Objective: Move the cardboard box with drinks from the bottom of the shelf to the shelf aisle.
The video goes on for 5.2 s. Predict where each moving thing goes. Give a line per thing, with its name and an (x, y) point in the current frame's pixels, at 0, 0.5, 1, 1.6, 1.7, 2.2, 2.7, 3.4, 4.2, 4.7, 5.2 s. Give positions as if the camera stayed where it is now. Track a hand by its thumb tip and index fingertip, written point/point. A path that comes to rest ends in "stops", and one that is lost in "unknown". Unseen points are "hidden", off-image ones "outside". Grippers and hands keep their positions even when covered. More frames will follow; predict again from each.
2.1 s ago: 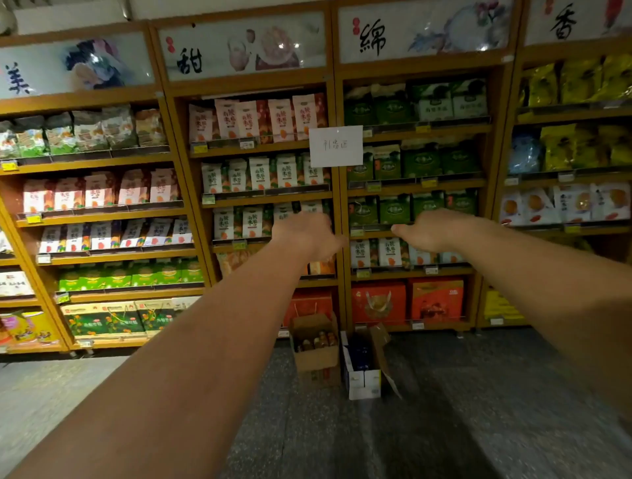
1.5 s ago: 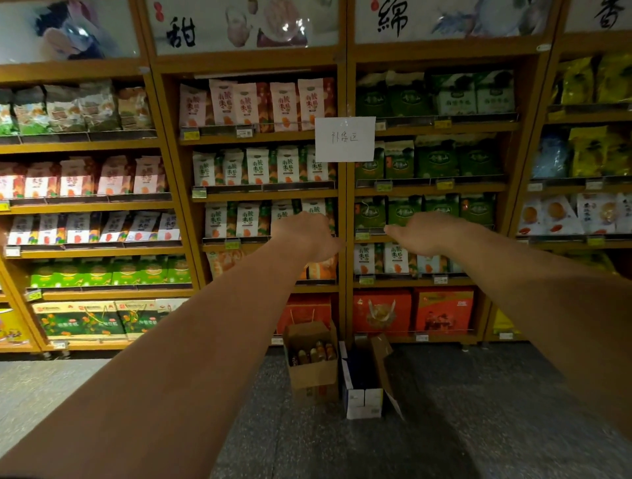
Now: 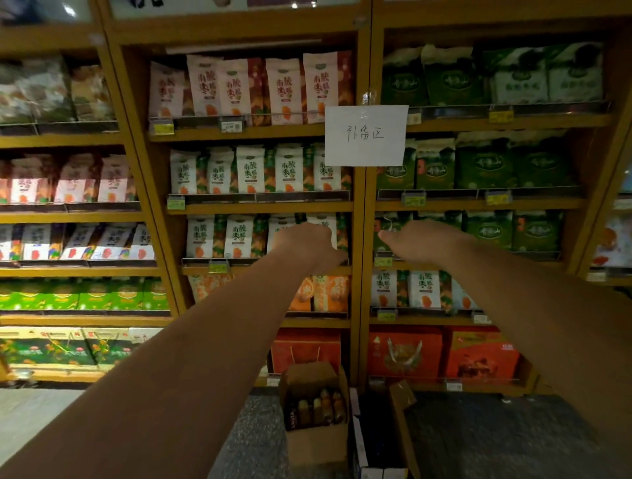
brown cardboard box of coffee drinks: (315, 417) (315, 417) (315, 417) (315, 417) (315, 417) (315, 417) (315, 417) (315, 417) (315, 417) (320, 430) (322, 438)
left hand: (347, 248)/(324, 245) (368, 243)/(346, 237) (351, 232)/(333, 229) (332, 229)/(323, 226) (336, 228)/(327, 224) (350, 206)/(340, 208) (348, 205)/(338, 206) (334, 269)/(327, 270) (296, 361)/(291, 359) (290, 388)/(279, 386) (280, 396)/(275, 405)
right hand: (380, 228)/(404, 228) (398, 228)/(417, 230) (375, 222)/(395, 220) (352, 223)/(372, 222) (355, 220)/(374, 220) (365, 197)/(378, 203) (363, 198)/(375, 209) (346, 265)/(359, 272) (330, 362)/(337, 362) (337, 383)/(349, 383) (345, 386)/(353, 393)

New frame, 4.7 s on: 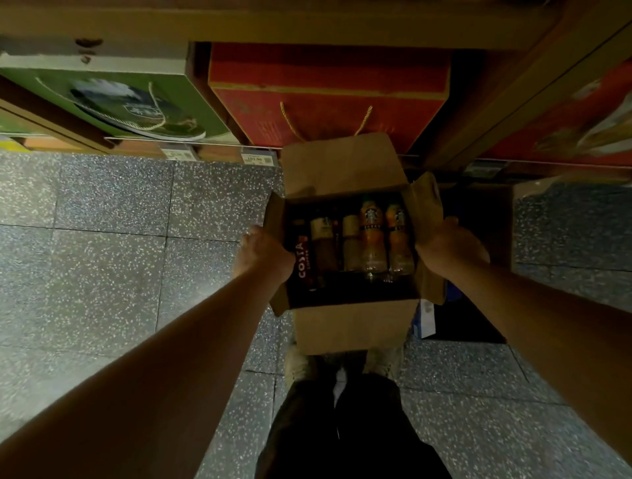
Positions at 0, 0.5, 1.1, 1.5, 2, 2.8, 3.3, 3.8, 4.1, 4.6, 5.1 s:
brown cardboard box of coffee drinks: (351, 249) (347, 247) (337, 281) (316, 316) (332, 381) outside outside outside outside outside outside
left hand: (288, 250)/(258, 235) (265, 249)/(256, 261) (242, 267)/(236, 267) (208, 273)/(208, 269) (221, 305)/(216, 297) outside/(384, 448) outside outside outside outside outside
right hand: (417, 233)/(446, 223) (431, 228)/(447, 240) (436, 284)/(444, 309) (427, 346)/(432, 363) (475, 471)/(472, 475) outside outside outside outside outside outside

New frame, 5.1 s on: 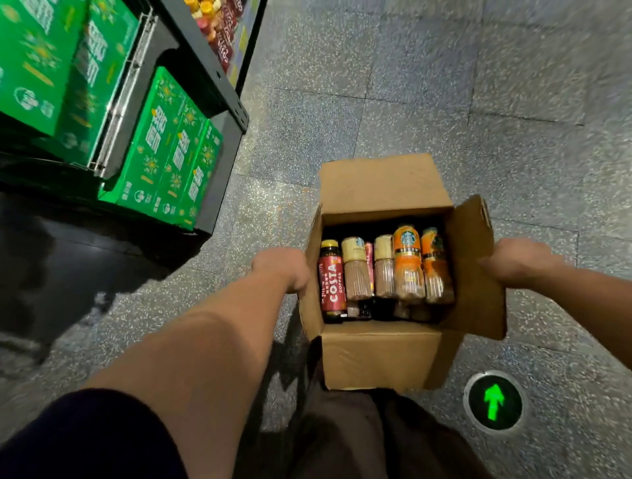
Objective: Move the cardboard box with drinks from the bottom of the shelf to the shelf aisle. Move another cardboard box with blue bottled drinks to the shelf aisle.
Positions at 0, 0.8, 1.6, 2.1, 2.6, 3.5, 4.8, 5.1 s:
brown cardboard box of coffee drinks: (387, 274) (397, 99) outside outside outside outside outside outside
left hand: (303, 275)/(294, 277) (322, 98)/(310, 100) (319, 8)/(315, 15) outside outside outside outside outside
right hand: (483, 260)/(493, 262) (486, 83)/(492, 96) outside outside outside outside outside outside

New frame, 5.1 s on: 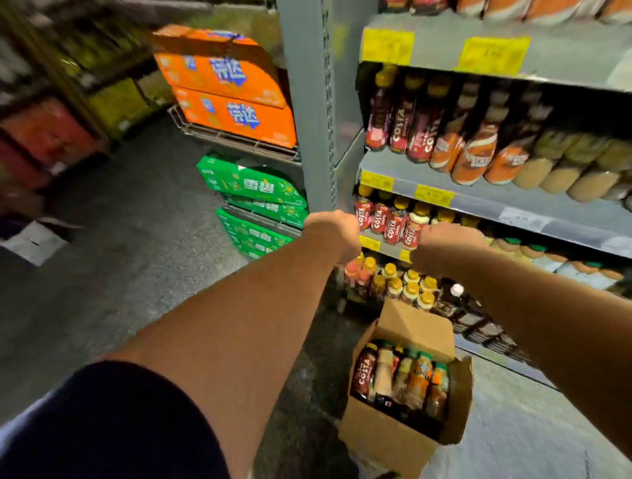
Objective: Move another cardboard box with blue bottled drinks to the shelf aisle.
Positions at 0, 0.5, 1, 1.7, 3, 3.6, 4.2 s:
left hand: (352, 239)/(347, 237) (76, 154)/(94, 147) outside outside outside outside outside
right hand: (422, 250)/(428, 252) (175, 147)/(197, 134) outside outside outside outside outside

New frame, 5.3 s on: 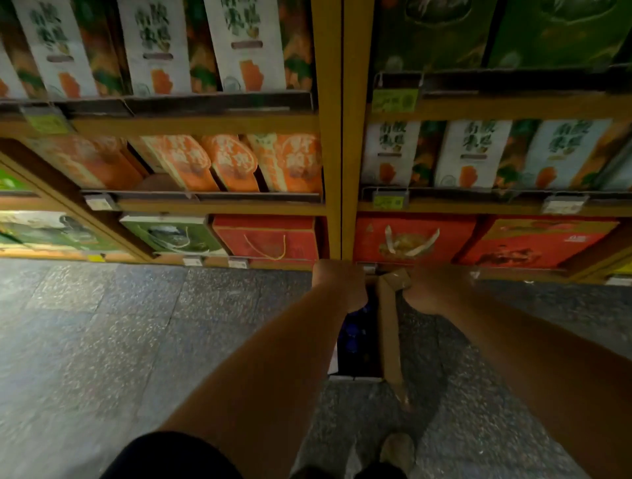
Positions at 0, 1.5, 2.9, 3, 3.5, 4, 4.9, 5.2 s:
white and blue cardboard box of blue bottles: (360, 334) (359, 331) (376, 366) (377, 366) (392, 374) (404, 472) outside outside
left hand: (358, 286)/(349, 289) (330, 312)/(323, 310) (337, 325)/(332, 331) (339, 321)/(333, 325) (352, 317)/(347, 316) (386, 387)/(374, 384) outside outside
right hand: (413, 287)/(418, 296) (380, 324)/(390, 327) (404, 346)/(409, 351) (408, 347)/(415, 352) (440, 364)/(445, 369) outside outside outside

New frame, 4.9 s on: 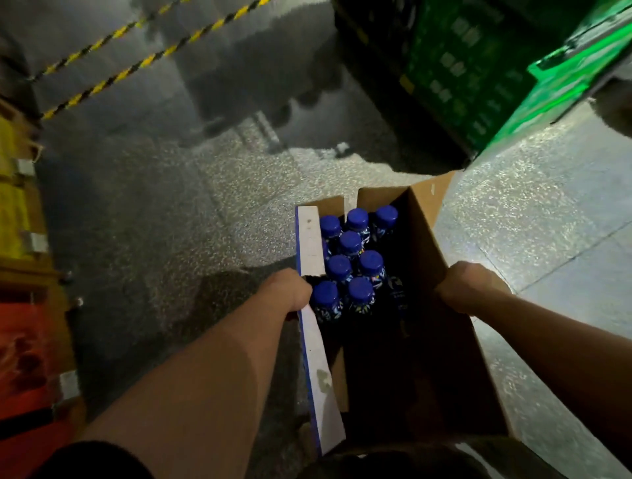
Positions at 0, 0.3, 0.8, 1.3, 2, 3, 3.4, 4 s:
white and blue cardboard box of blue bottles: (387, 318) (472, 299) (538, 267) (590, 212) outside outside outside outside
left hand: (305, 285)/(295, 289) (388, 257)/(374, 255) (473, 210)/(458, 208) (543, 149)/(523, 152) outside outside outside outside
right hand: (443, 285)/(447, 285) (537, 276)/(536, 276) (627, 276)/(623, 285) outside outside outside outside outside

